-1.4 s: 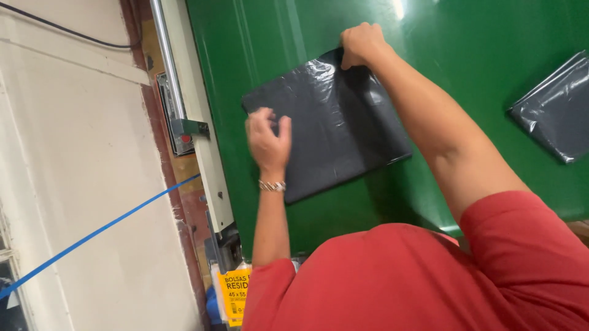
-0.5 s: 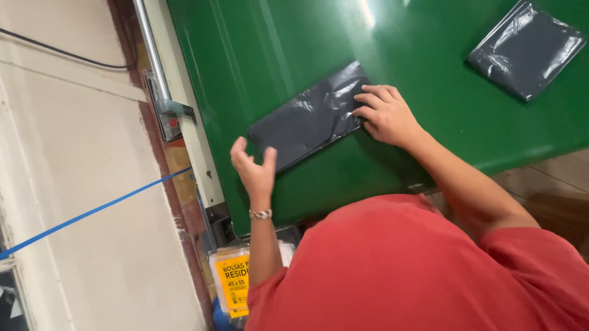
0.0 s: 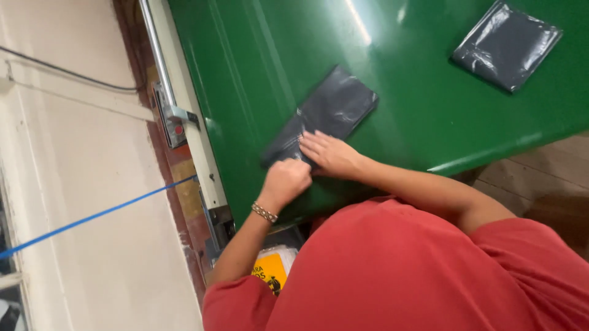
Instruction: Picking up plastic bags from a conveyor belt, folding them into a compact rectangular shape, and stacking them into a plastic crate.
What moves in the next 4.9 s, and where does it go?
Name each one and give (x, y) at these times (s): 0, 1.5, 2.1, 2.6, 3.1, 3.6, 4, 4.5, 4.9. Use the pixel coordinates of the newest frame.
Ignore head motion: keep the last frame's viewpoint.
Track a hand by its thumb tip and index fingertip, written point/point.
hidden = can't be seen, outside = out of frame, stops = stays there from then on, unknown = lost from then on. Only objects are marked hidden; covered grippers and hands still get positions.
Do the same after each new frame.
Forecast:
black plastic bag: (322, 121) (509, 47) (503, 43) (507, 43) (585, 54) outside outside outside outside
black plastic bag: (507, 46) (507, 46) (499, 46) (502, 44) (566, 55) outside outside outside outside
left hand: (307, 172)/(301, 173) (477, 33)/(465, 28) (483, 21)/(469, 27) (493, 39)/(474, 23) (580, 52)/(587, 33) outside outside (567, 246)/(565, 245) (546, 254)/(543, 251)
right hand: (315, 170)/(301, 147) (526, 61)/(587, 26) (515, 53)/(565, 25) (478, 70)/(506, 38) (576, 59)/outside outside outside outside outside

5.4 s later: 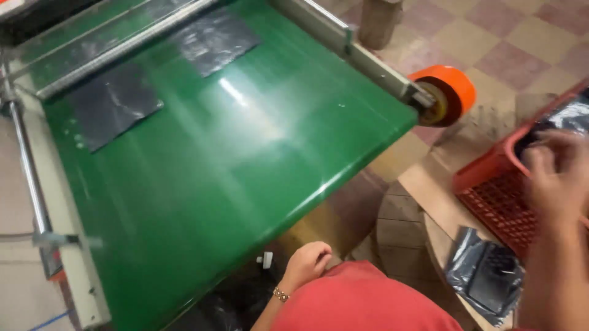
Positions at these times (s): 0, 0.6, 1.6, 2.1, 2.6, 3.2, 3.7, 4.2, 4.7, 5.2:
black plastic bag: (214, 40) (214, 40) (269, 103) (260, 93) (264, 119) (259, 114) (259, 121) (271, 135) (276, 131) (280, 139)
left hand: (327, 255)/(328, 256) (274, 259)/(271, 253) (298, 176)/(293, 174) (264, 177)/(260, 180) (221, 128)/(219, 132) (263, 130)/(252, 125) (221, 140)/(247, 135) (240, 165)/(229, 162) (274, 156)/(255, 139) (279, 182)/(274, 183)
right hand: (499, 155)/(496, 149) (339, 151)/(346, 140) (335, 117)/(340, 107) (348, 143)/(338, 139) (289, 105)/(295, 104) (273, 103)/(279, 83) (280, 103)/(274, 97) (312, 139)/(311, 136) (274, 146)/(274, 121) (284, 184)/(271, 169)

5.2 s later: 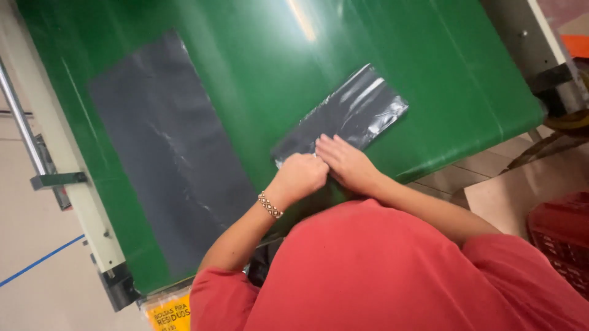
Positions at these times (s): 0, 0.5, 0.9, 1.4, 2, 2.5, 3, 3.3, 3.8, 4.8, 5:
black plastic bag: (342, 120) (361, 115) (364, 111) stops
black plastic bag: (170, 152) (170, 152) (170, 152) (186, 178) (174, 173) (174, 171) (207, 130) (207, 133) (198, 152) (210, 171) (222, 189)
left hand: (325, 173)/(319, 172) (334, 113)/(322, 118) (305, 174)/(279, 153) (256, 240)/(228, 218) (196, 249)/(186, 241) (146, 260)/(141, 255) (117, 125)/(113, 125) (127, 126)/(100, 121) (129, 158)/(161, 147) (193, 229)/(187, 232) (204, 213)/(207, 214)
right hand: (329, 171)/(318, 150) (377, 127)/(372, 125) (372, 162)/(373, 155) (242, 210)/(232, 189) (216, 220)/(215, 221) (256, 203)/(253, 200) (213, 86)/(219, 77) (197, 83)/(198, 58) (188, 122)/(178, 119) (203, 215)/(184, 205) (222, 229)/(205, 231)

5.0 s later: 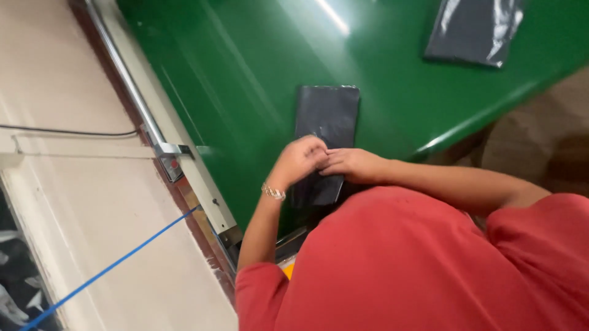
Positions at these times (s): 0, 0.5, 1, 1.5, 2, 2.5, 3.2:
black plastic bag: (474, 28) (474, 28) (474, 28) (474, 28) (463, 20) (452, 25) (560, 168)
black plastic bag: (325, 138) (326, 112) (337, 110) (477, 7) (470, 16) (461, 21) outside
left hand: (322, 150)/(323, 154) (302, 115)/(295, 126) (310, 107)/(309, 105) (427, 10)/(420, 14) (441, 9)/(430, 8) (445, 18)/(429, 12) outside
right hand: (337, 171)/(320, 174) (334, 113)/(333, 117) (352, 117)/(366, 98) (496, 20)/outside (485, 31)/outside (487, 35)/outside (584, 164)/outside

